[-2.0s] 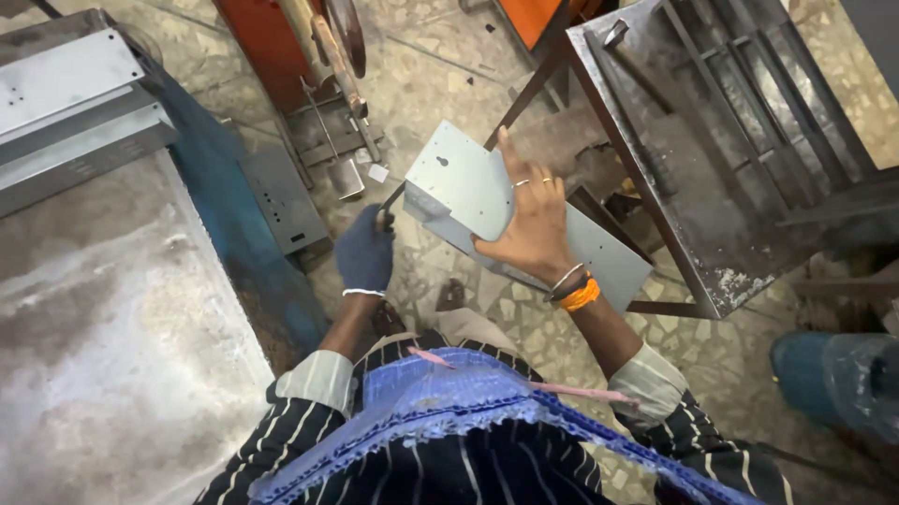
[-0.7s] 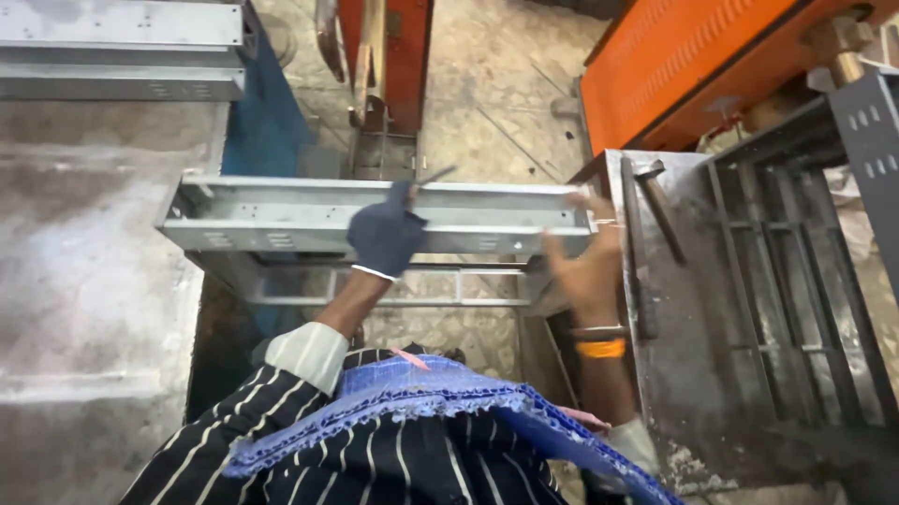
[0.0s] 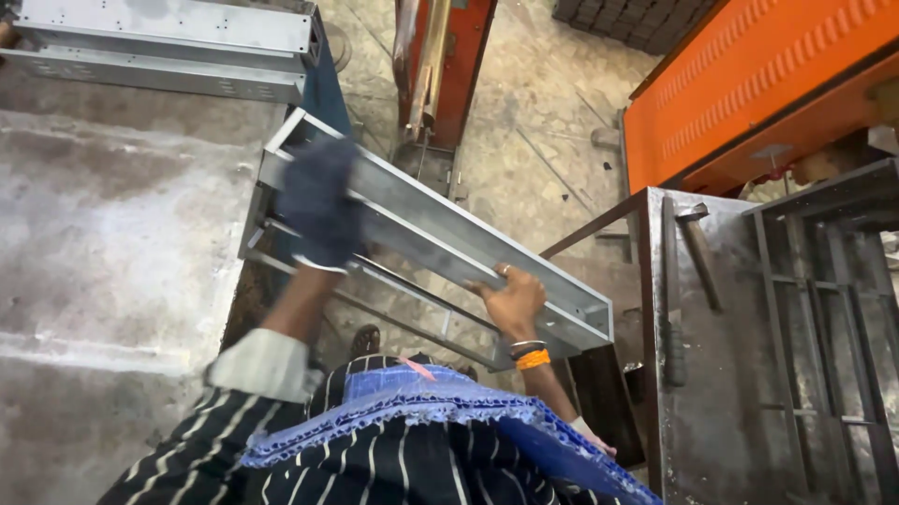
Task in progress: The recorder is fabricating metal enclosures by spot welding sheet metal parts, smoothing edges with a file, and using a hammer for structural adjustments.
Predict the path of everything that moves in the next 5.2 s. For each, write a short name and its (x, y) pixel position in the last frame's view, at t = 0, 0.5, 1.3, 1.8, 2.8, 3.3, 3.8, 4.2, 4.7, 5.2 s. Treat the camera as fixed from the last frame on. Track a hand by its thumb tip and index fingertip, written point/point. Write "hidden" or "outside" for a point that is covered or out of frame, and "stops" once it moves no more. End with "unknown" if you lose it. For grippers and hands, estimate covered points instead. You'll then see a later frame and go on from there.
grey sheet metal enclosure frame: (414, 255) (406, 270) (330, 312) (304, 268) (332, 169) (334, 169) (320, 180) (323, 175) (333, 178) (334, 178)
small flat metal strip: (414, 185) (323, 153) (364, 204) (310, 163) (331, 65) (327, 63) (349, 152) (424, 152) (433, 108) (427, 100)
left hand: (349, 181)/(353, 148) (296, 159)/(309, 173) (338, 211)/(351, 230) (289, 175)/(301, 190) (309, 72)/(320, 89) (305, 67)/(322, 90) (321, 147)/(333, 144) (328, 125)/(312, 70) (344, 115)/(341, 80) (348, 117)/(342, 85)
right hand: (466, 284)/(495, 269) (495, 300)/(515, 296) (446, 305)/(455, 254) (408, 208)/(407, 203) (366, 151)/(411, 75) (376, 157)/(411, 89) (364, 180)/(383, 160) (425, 156)/(428, 154) (441, 118)/(435, 105) (422, 104)/(416, 86)

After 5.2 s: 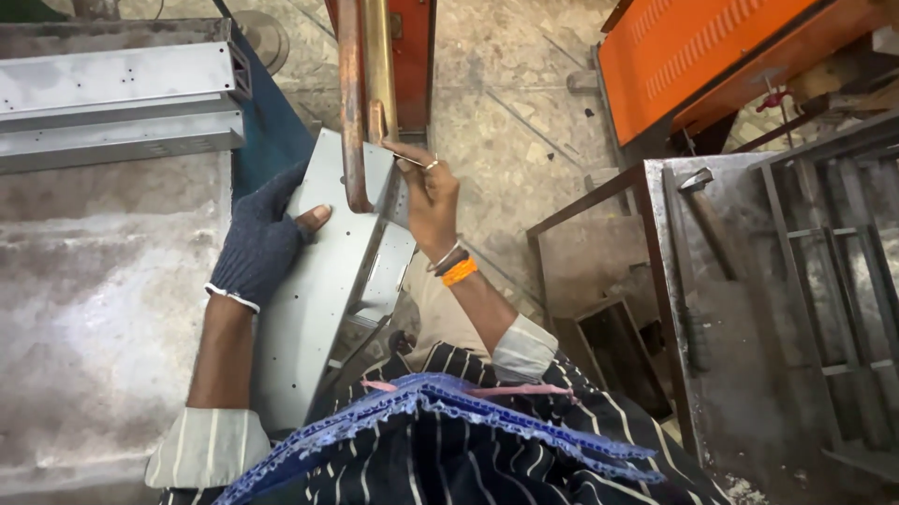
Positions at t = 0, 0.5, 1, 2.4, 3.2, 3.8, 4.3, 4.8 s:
grey sheet metal enclosure frame: (327, 278) (325, 279) (327, 281) (319, 286) (324, 298) (327, 302) (324, 297) (324, 295)
small flat metal strip: (409, 159) (405, 157) (407, 164) (394, 188) (398, 218) (398, 214) stops
left hand: (327, 211)/(309, 169) (327, 212)/(311, 173) (328, 213)/(311, 174) (321, 216)/(312, 178) (321, 234)/(312, 199) (327, 237)/(313, 205) (326, 229)/(313, 202) (326, 229)/(314, 199)
right hand: (404, 164)/(393, 146) (396, 149)/(378, 138) (395, 214)/(388, 151) (360, 217)/(382, 153) (385, 226)/(384, 172) (391, 189)/(383, 174) (391, 185)/(383, 170) (378, 240)/(384, 173)

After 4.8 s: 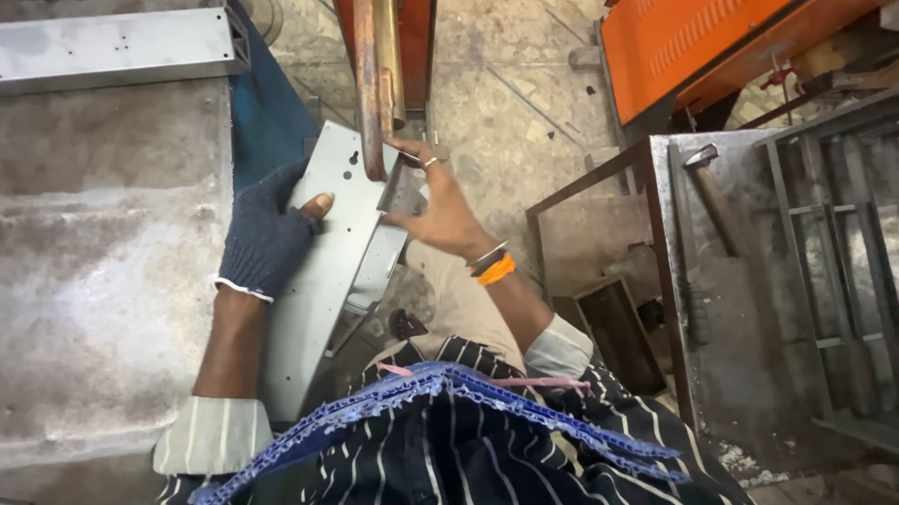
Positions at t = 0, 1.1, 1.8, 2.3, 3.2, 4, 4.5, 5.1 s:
grey sheet metal enclosure frame: (326, 267) (329, 255) (329, 241) (271, 240) (276, 273) (384, 350) (423, 339) (483, 322)
small flat metal strip: (398, 180) (408, 176) (416, 167) (417, 182) (419, 212) (459, 255) (445, 227) (487, 212)
hammer with wooden handle: (714, 198) (714, 198) (714, 198) (714, 198) (714, 198) (714, 198) (714, 198) (697, 187)
left hand: (328, 199)/(315, 168) (332, 187)/(323, 149) (334, 158)/(306, 126) (322, 147)/(280, 111) (302, 163)/(293, 175) (437, 266)/(405, 224) (455, 249)/(445, 261) (495, 230)/(489, 242)
right hand: (381, 211)/(388, 143) (372, 202)/(402, 139) (385, 191)/(415, 130) (379, 235)/(407, 169) (411, 223)/(410, 191) (496, 229)/(497, 224) (572, 241)/(573, 229) (674, 216)/(700, 206)

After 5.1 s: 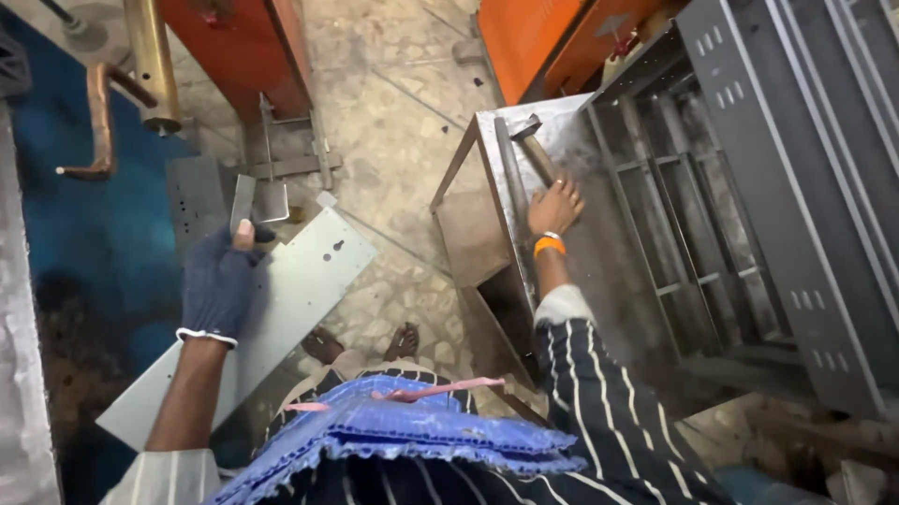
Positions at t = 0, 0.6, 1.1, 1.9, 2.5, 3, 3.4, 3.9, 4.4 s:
grey sheet metal enclosure frame: (253, 325) (286, 299) (297, 287) (266, 292) (261, 289) (254, 286) (259, 285) (250, 285) (259, 279)
small flat metal strip: (243, 205) (252, 181) (247, 180) (215, 189) (207, 186) (192, 180) (187, 185) (187, 187) (200, 185)
hammer with wooden handle: (541, 159) (528, 220) (411, 278) (367, 254) (333, 244) (342, 297) (328, 319) (306, 319) (324, 296)
left hand: (247, 223)/(264, 237) (259, 191)/(271, 200) (248, 194)/(263, 211) (217, 205)/(241, 204) (212, 203)/(236, 199) (195, 199)/(221, 203) (192, 203)/(220, 201) (189, 206)/(218, 211) (198, 206)/(222, 225)
right hand: (537, 191)/(560, 178) (528, 212)/(511, 217) (420, 244)/(404, 258) (357, 237)/(384, 224) (339, 232)/(371, 209) (383, 244)/(359, 255) (372, 263)/(345, 274) (332, 267)/(318, 284) (351, 238)/(334, 258)

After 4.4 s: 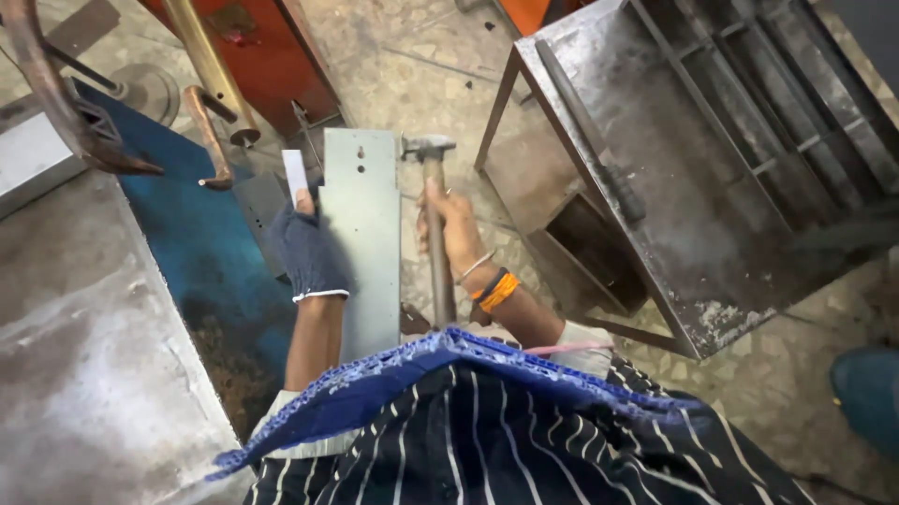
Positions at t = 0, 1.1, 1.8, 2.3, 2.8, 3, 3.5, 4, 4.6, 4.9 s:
grey sheet metal enclosure frame: (362, 245) (376, 245) (371, 240) (375, 242) (381, 239) (387, 239) (400, 248) (369, 249) (405, 261) (411, 287)
small flat metal strip: (295, 175) (319, 182) (315, 172) (320, 174) (332, 169) (338, 171) (369, 165) (369, 137) (417, 146) (427, 175)
hammer with wooden handle: (437, 222) (462, 220) (455, 197) (451, 193) (458, 174) (468, 173) (514, 204) (512, 203) (578, 195) (567, 194)
left hand: (299, 193)/(320, 208) (318, 192)/(333, 185) (314, 184)/(328, 179) (322, 188)/(331, 182) (331, 185)/(342, 179) (335, 185)/(347, 179) (360, 181)/(372, 182) (356, 154)/(373, 165) (406, 160)/(417, 175) (421, 193)/(423, 197)
right hand: (434, 182)/(422, 207) (483, 188)/(458, 206) (444, 214)/(463, 180) (437, 208)/(460, 182) (446, 187)/(469, 165) (455, 186)/(478, 169) (485, 199)/(494, 191) (487, 216)/(487, 196) (550, 201)/(570, 184) (551, 199)/(568, 166)

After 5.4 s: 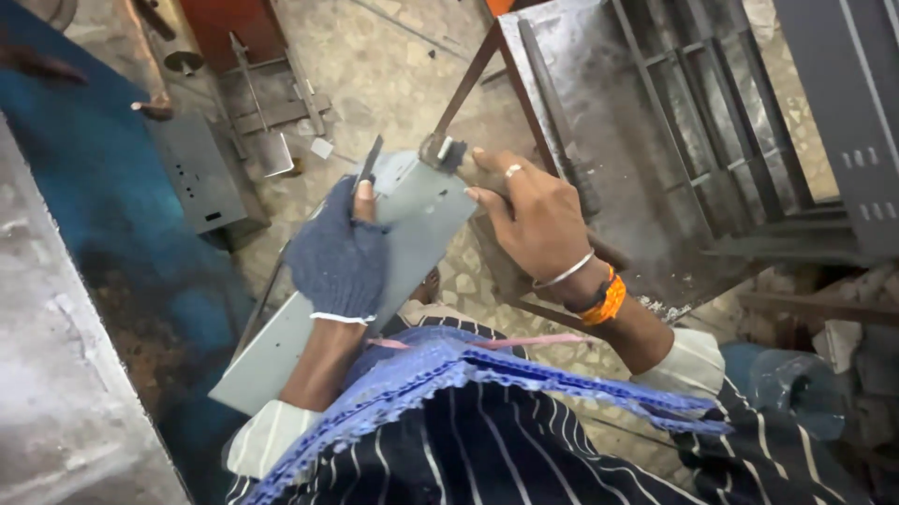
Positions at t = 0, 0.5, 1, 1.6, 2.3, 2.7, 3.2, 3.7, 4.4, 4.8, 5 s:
grey sheet metal enclosure frame: (358, 274) (360, 266) (355, 264) (336, 213) (385, 213) (509, 212) (704, 179) (745, 151) (728, 135) stops
small flat metal strip: (369, 161) (378, 154) (384, 149) (346, 87) (156, 71) (291, 78) (455, 85) (480, 98) (510, 117) (504, 130) (493, 127)
hammer with wooden handle: (486, 182) (489, 163) (541, 177) (499, 174) (509, 204) (603, 223) (783, 165) (779, 111) (741, 79) (737, 76) (738, 69)
left hand: (366, 184)/(356, 178) (370, 178)/(367, 176) (372, 167)/(377, 173) (322, 100)/(342, 139) (126, 119)/(153, 122) (282, 119)/(301, 126) (436, 91)/(448, 102) (463, 100)/(482, 115) (495, 117)/(510, 134) (488, 132)/(503, 148) (479, 129)/(495, 145)
right hand: (473, 192)/(481, 154) (476, 171)/(491, 134) (508, 195)/(524, 189) (475, 189)/(475, 165) (463, 223)/(500, 192) (544, 222)/(592, 204) (715, 145)/(772, 150) (724, 88)/(772, 97) (732, 89)/(748, 75) (726, 85)/(741, 76) (729, 75)/(754, 34)

